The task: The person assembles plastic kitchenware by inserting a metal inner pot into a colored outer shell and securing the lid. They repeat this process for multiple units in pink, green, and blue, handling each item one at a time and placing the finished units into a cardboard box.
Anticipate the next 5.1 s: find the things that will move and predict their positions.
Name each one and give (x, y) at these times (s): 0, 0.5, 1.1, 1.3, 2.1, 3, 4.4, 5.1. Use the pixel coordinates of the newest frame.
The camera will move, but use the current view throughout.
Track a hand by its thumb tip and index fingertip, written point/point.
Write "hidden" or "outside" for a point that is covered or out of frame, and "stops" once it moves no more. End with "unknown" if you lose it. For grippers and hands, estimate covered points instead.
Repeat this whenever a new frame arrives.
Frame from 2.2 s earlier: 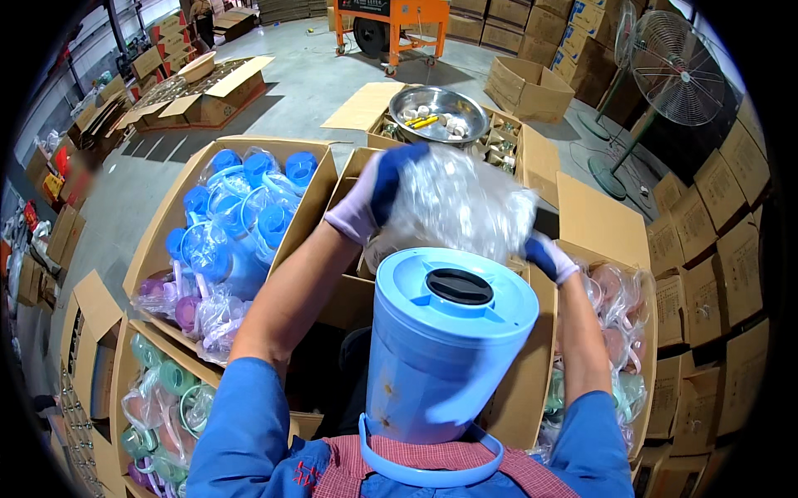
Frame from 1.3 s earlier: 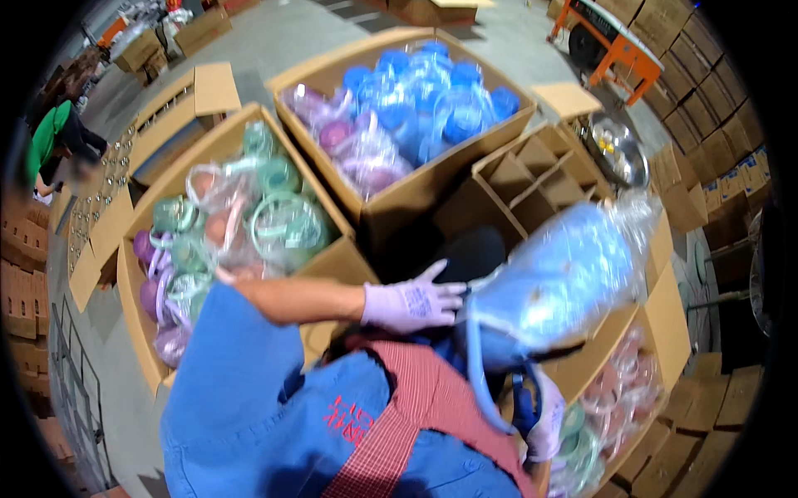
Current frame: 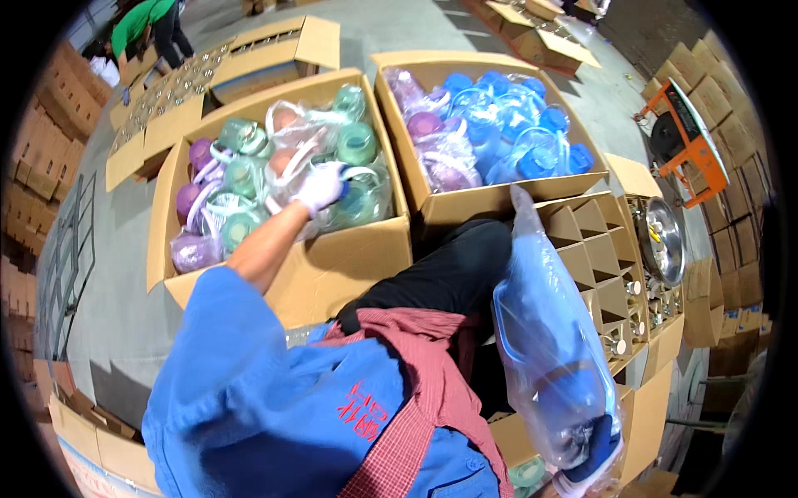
blue plastic thermos: (555, 342) (513, 263) (349, 168) (357, 193) stops
clear plastic bag: (555, 334) (512, 249) (344, 168) (353, 180) stops
mint green plastic thermos: (357, 197) (298, 123) (258, 86) (304, 98) (564, 333) (621, 306) (567, 336) (614, 311)
mint green round base lid: hidden (386, 116) (340, 54) (417, 79) (620, 293) (632, 289) (632, 289) (632, 303)
left hand: (345, 168)/(346, 155) (181, 123)/(186, 119) (158, 143)/(160, 131) (174, 148)/(182, 129) (621, 265)/(622, 277) (634, 266)/(636, 268) (610, 320)/(615, 320) (615, 286)/(642, 291)
right hand: (605, 424)/(602, 415) (595, 411)/(597, 399) (370, 114)/(347, 122) (463, 165)/(448, 158) (629, 323)/(619, 313) (659, 316)/(647, 295) (658, 338)/(638, 293) (660, 343)/(638, 316)

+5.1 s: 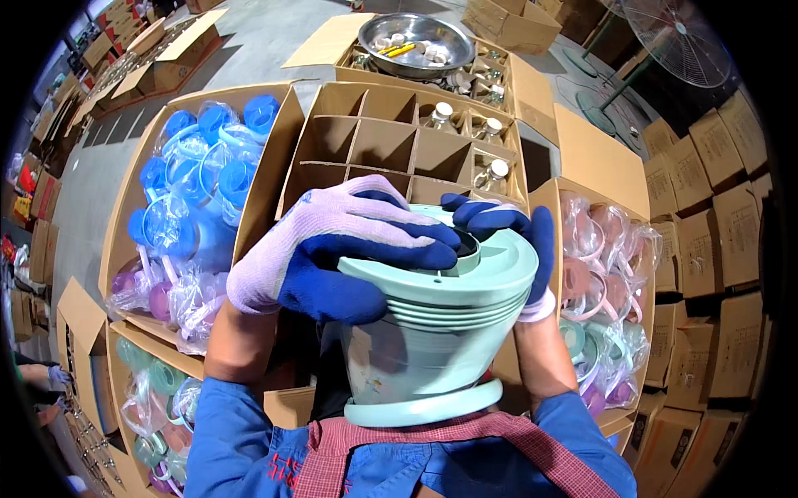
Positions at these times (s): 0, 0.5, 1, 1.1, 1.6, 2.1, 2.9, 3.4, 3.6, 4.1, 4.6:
mint green plastic thermos: (421, 336) (446, 335) (402, 345) (416, 347) (416, 376) (417, 368) (421, 358) (415, 384) (442, 381) (443, 442) (459, 484)
mint green round base lid: (443, 255) (462, 260) (411, 259) (430, 274) (423, 299) (424, 290) (440, 280) (443, 290) (490, 297) hidden hidden
left hand: (381, 317)/(431, 250) (431, 303)/(445, 266) (307, 146)/(392, 179) (341, 198)/(413, 250) (391, 315)/(404, 289) (343, 261)/(406, 274) (350, 265)/(367, 222) (407, 316)/(432, 282) (451, 324)/(468, 295) (547, 489)/(555, 485) (532, 486)/(546, 479)
right hand: (545, 201)/(474, 229) (497, 183)/(456, 218) (464, 332)/(457, 276) (500, 306)/(482, 281) (502, 316)/(481, 307) (523, 268)/(484, 286) (608, 309)/(509, 253) (546, 272)/(478, 257) (525, 252)/(476, 248) (585, 378)/(582, 355) (563, 428)/(553, 408)

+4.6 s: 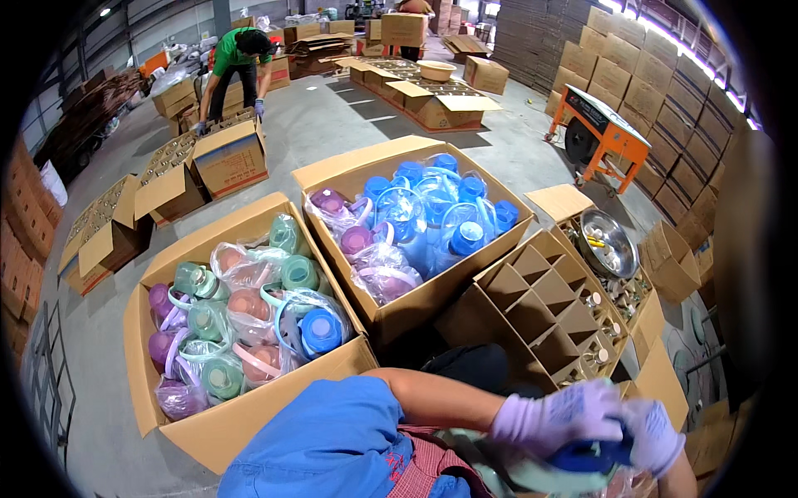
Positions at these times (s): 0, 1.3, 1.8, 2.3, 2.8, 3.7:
mint green plastic thermos: (517, 463) (449, 202) (447, 254) stops
blue plastic thermos: (401, 225) (401, 225) (413, 228) (446, 218) (551, 324) (578, 330)
clear plastic bag: (399, 212) (399, 212) (412, 234) (464, 238) (482, 428) hidden
blue round base lid: hidden hidden hidden (532, 290) (636, 335) (599, 328)
left hand: (579, 462)/(602, 438) (397, 204)/(393, 185) (400, 205)/(414, 202) (340, 106)/(349, 110) (403, 313)/(412, 326) (604, 363)/(615, 355)
right hand: (605, 437)/(608, 417) (486, 173)/(472, 186) (479, 252)/(478, 252) (541, 298)/(533, 290) (637, 382)/(636, 370) (630, 347)/(607, 340)

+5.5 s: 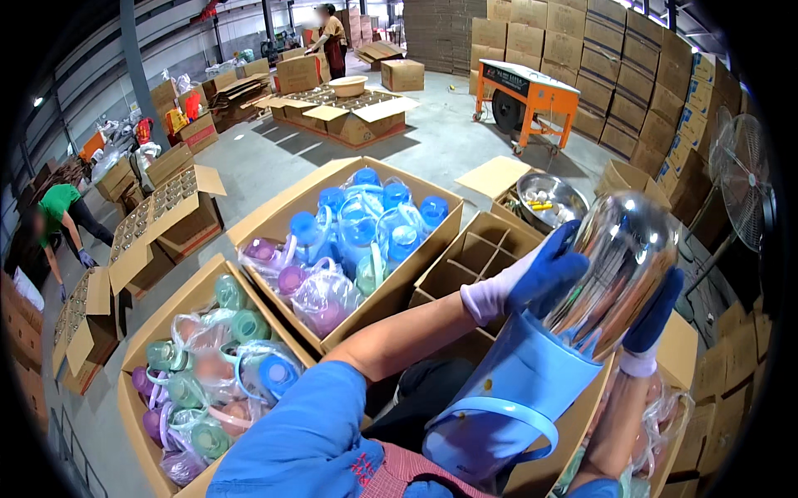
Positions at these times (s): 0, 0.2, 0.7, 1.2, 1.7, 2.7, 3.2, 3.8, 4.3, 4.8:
blue plastic thermos: (514, 392) (514, 392) (513, 363) (506, 381) (506, 381) (498, 394) (481, 391) (490, 374) (483, 386) (490, 382)
blue round base lid: hidden hidden (475, 323) (492, 301) (538, 247) (537, 335) (527, 334) (523, 334) (522, 321) (542, 321)
silver thermos liner: (605, 274) (554, 316) (534, 351) (537, 331) (537, 331) hidden hidden hidden hidden hidden
left hand: (567, 249)/(575, 213) (553, 304)/(567, 258) (493, 315)/(483, 315) (498, 290)/(500, 291) (525, 240)/(529, 225) (523, 370)/(543, 351) (544, 367)/(549, 349) (534, 380)/(552, 347) (497, 315)/(522, 299) (517, 317)/(535, 308)
right hand: (647, 274)/(648, 245) (600, 304)/(582, 282) (607, 315)/(552, 309) (601, 293)/(574, 276) (597, 276)/(573, 273) (573, 359)/(554, 349) (564, 336)/(550, 338) (571, 356)/(562, 330) (590, 329)/(549, 311) (588, 295)/(534, 300)

